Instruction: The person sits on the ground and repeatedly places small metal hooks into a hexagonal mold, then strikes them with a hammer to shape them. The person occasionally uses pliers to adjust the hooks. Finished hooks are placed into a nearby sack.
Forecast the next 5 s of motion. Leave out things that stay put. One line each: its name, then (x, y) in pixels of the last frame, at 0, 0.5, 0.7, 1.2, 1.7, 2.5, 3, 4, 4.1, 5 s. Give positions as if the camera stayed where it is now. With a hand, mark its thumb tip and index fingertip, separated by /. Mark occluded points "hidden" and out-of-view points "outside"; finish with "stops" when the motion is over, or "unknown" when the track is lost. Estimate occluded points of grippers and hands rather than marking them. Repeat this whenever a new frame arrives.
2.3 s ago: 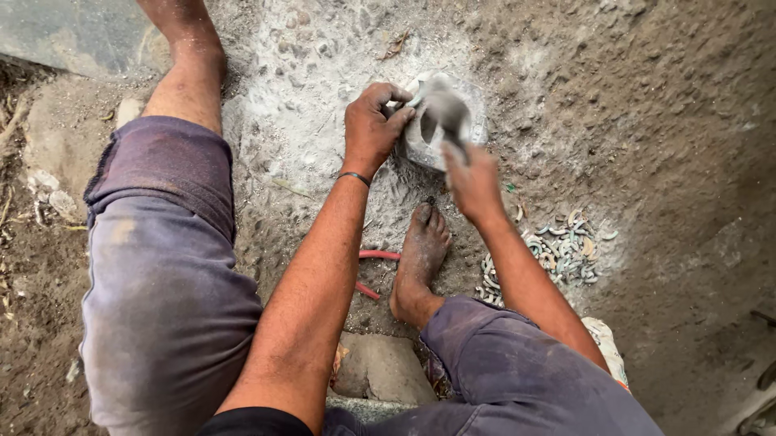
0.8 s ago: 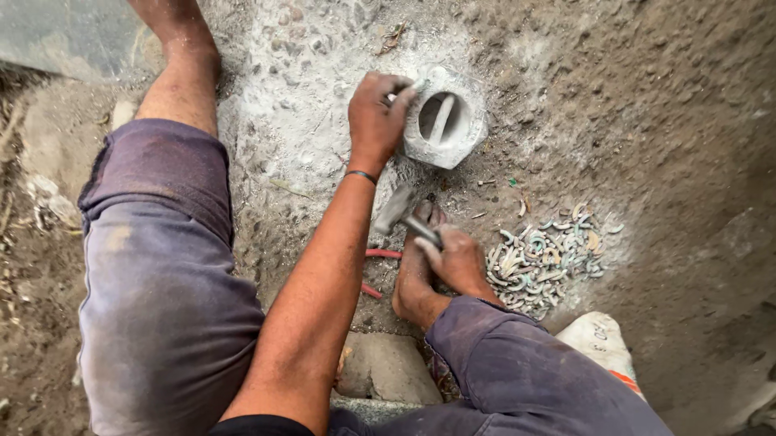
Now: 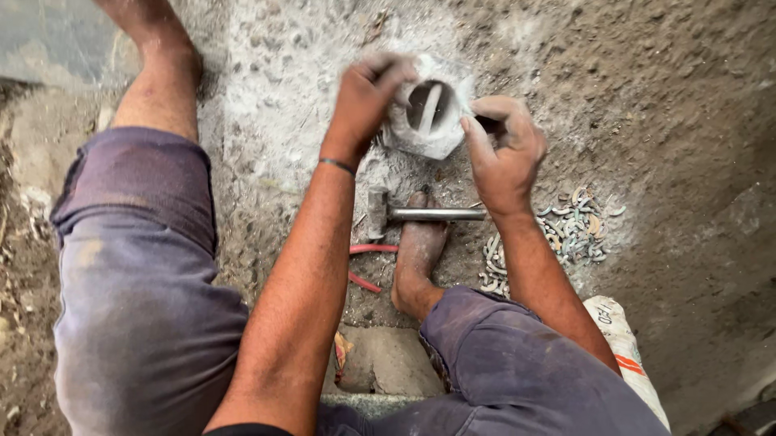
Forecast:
small bluish curved metal hook: (406, 65) (401, 71) (456, 102) (475, 120) hidden hidden (421, 74) (478, 136) (480, 139) (474, 131)
left hand: (408, 73)/(413, 68) (391, 81)/(395, 73) (429, 114)/(449, 98) (476, 128)/(470, 123) (383, 48)/(386, 47) (389, 63)/(393, 65) (415, 77)/(419, 75) (477, 140)/(467, 145) (475, 141)/(470, 149) (471, 128)/(468, 135)
right hand: (465, 117)/(468, 116) (448, 149)/(454, 155) (471, 138)/(476, 140) (486, 136)/(494, 130) (476, 137)/(477, 149) (470, 141)/(469, 143) (464, 138)/(472, 137) (487, 146)/(482, 127) (486, 146)/(481, 129) (480, 135)/(489, 137)

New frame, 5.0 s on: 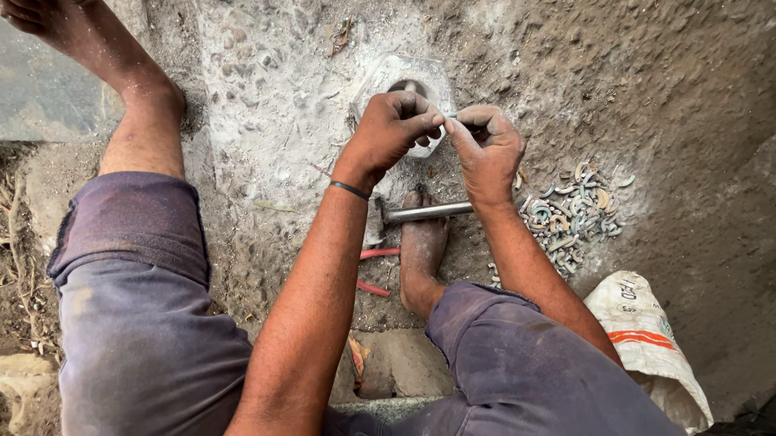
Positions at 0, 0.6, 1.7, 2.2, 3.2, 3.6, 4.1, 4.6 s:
small bluish curved metal hook: (444, 120) (441, 119) (394, 92) (437, 140) hidden hidden hidden hidden
small pinkish curved metal hook: hidden hidden hidden hidden hidden (505, 267) (530, 263) (424, 197)
left hand: (440, 117)/(439, 125) (440, 110)/(428, 116) (381, 80)/(374, 89) (435, 118)/(428, 123) (392, 161)/(386, 157) (407, 203)/(399, 192) (475, 254)/(493, 233) (425, 181)/(422, 181)
right hand: (451, 122)/(460, 122) (448, 124)/(454, 130) (526, 108)/(527, 117) (445, 157)/(452, 131) (539, 297)/(544, 301) (506, 266)/(515, 269) (527, 267)/(538, 264) (428, 205)/(436, 200)

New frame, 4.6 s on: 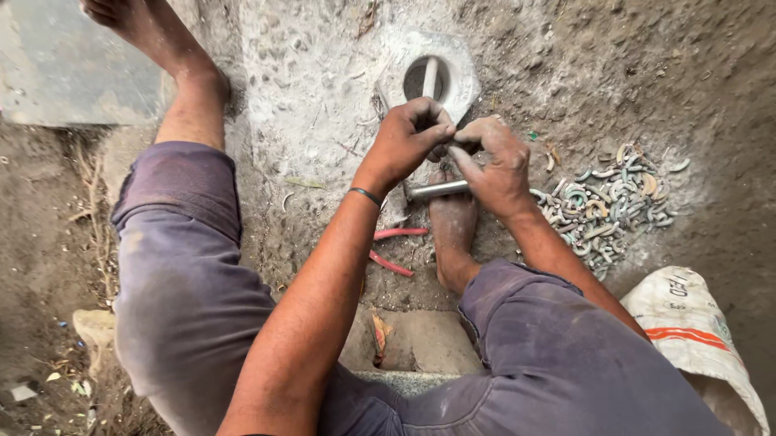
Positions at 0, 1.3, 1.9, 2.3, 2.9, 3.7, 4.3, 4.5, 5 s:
metal hammer: (428, 191) (455, 128) (466, 63) (440, 90) (431, 105) (440, 175) (428, 97) (457, 72) (442, 72)
small pinkish curved metal hook: (451, 140) (390, 81) (393, 82) (391, 83) (383, 90) (394, 69) (399, 80) stops
left hand: (453, 126)/(450, 127) (391, 98)/(380, 92) (392, 99)/(381, 95) (394, 100)/(381, 97) (372, 98)/(372, 87) (383, 80)/(378, 74) (393, 78)/(390, 71) stops
right hand: (455, 148)/(462, 139) (461, 153)/(462, 157) (462, 77)/(459, 94) (440, 106)/(445, 127) (434, 128)/(449, 143) (439, 193)/(448, 206) (428, 106)/(437, 124) (458, 90)/(458, 103) (446, 91)/(450, 98)

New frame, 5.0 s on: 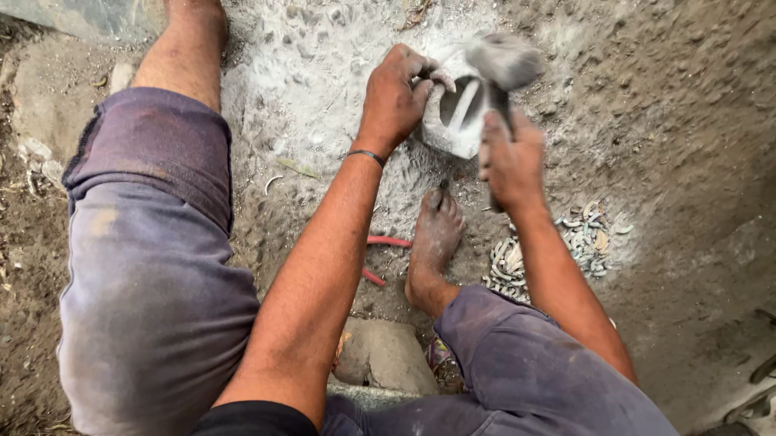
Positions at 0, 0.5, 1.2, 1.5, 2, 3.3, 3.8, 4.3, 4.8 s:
metal hammer: (500, 96) (475, 95) (508, 104) (474, 108) (525, 97) (462, 171) (422, 185) stops
small pinkish curved metal hook: (443, 79) (434, 79) (444, 74) (441, 82) (446, 76) (448, 76) (478, 108) (445, 51) (439, 63)
left hand: (429, 81)/(431, 67) (409, 86)/(423, 60) (437, 79)/(427, 76) (439, 79)/(431, 76) (437, 84)/(427, 81) (435, 84)/(429, 79) (463, 106)/(468, 95) (435, 46)/(444, 19) (435, 53)/(436, 45)
right hand: (493, 114)/(488, 119) (478, 115)/(481, 119) (496, 120)/(484, 142) (463, 123)/(476, 144) (509, 124)/(498, 128) (454, 187)/(464, 194) (479, 147)/(489, 138) (497, 134)/(497, 139) (483, 139)/(495, 137)

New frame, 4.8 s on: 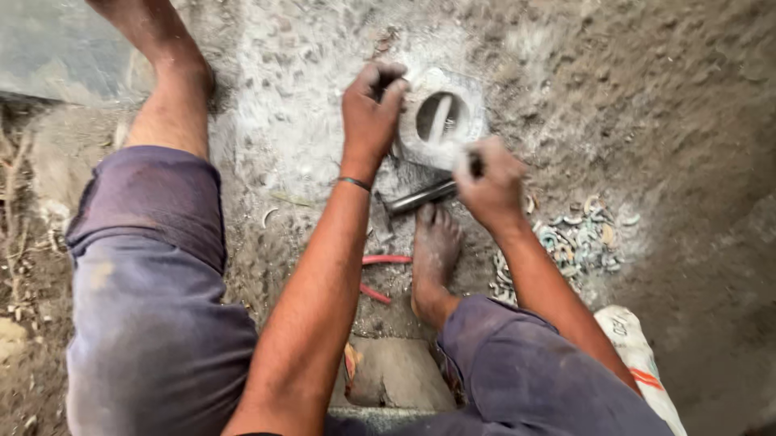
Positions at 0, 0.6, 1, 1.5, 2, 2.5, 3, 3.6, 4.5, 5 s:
metal hammer: (413, 199) (413, 199) (413, 199) (414, 198) (409, 216) (453, 119) (459, 119) (409, 226) (420, 221) (420, 221)
small pinkish curved metal hook: (406, 81) (464, 142) (486, 142) (416, 103) (413, 94) (409, 95) (417, 93) (437, 99) hidden hidden
left hand: (400, 73)/(401, 65) (449, 147)/(458, 131) (488, 156)/(501, 136) (407, 108)/(414, 83) (400, 94)/(401, 77) (402, 95)/(396, 59) (408, 93)/(402, 92) (420, 85)/(421, 92) (402, 60)/(412, 64) (382, 65)/(390, 65)
right hand: (461, 148)/(472, 145) (474, 153)/(484, 148) (490, 153)/(506, 149) (425, 209)/(436, 189) (422, 229)/(437, 218) (457, 143)/(464, 160) (455, 140)/(461, 154) (416, 239)/(433, 233) (481, 132)/(485, 129) (465, 157)/(471, 162)

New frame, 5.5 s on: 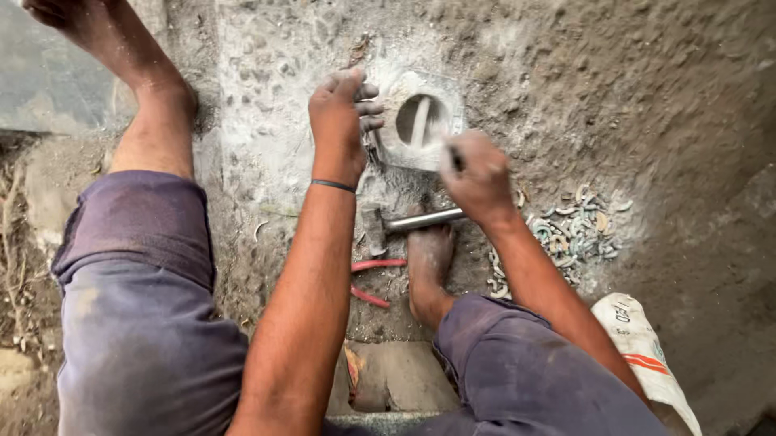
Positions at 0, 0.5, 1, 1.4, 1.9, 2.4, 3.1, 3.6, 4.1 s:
left hand: (356, 67)/(361, 68) (363, 70)/(366, 78) (395, 74)/(399, 77) (450, 130)/(457, 116) (451, 136)/(449, 122) (427, 94)/(427, 86) (443, 150)/(443, 140) (398, 223)/(395, 196) (438, 230)/(443, 203)
right hand: (447, 141)/(457, 136) (441, 151)/(449, 144) (458, 135)/(466, 131) (460, 135)/(464, 120) (455, 135)/(467, 125) (464, 172)/(470, 165) (594, 374)/(606, 374) (534, 296)/(545, 296) (514, 210)/(526, 210)

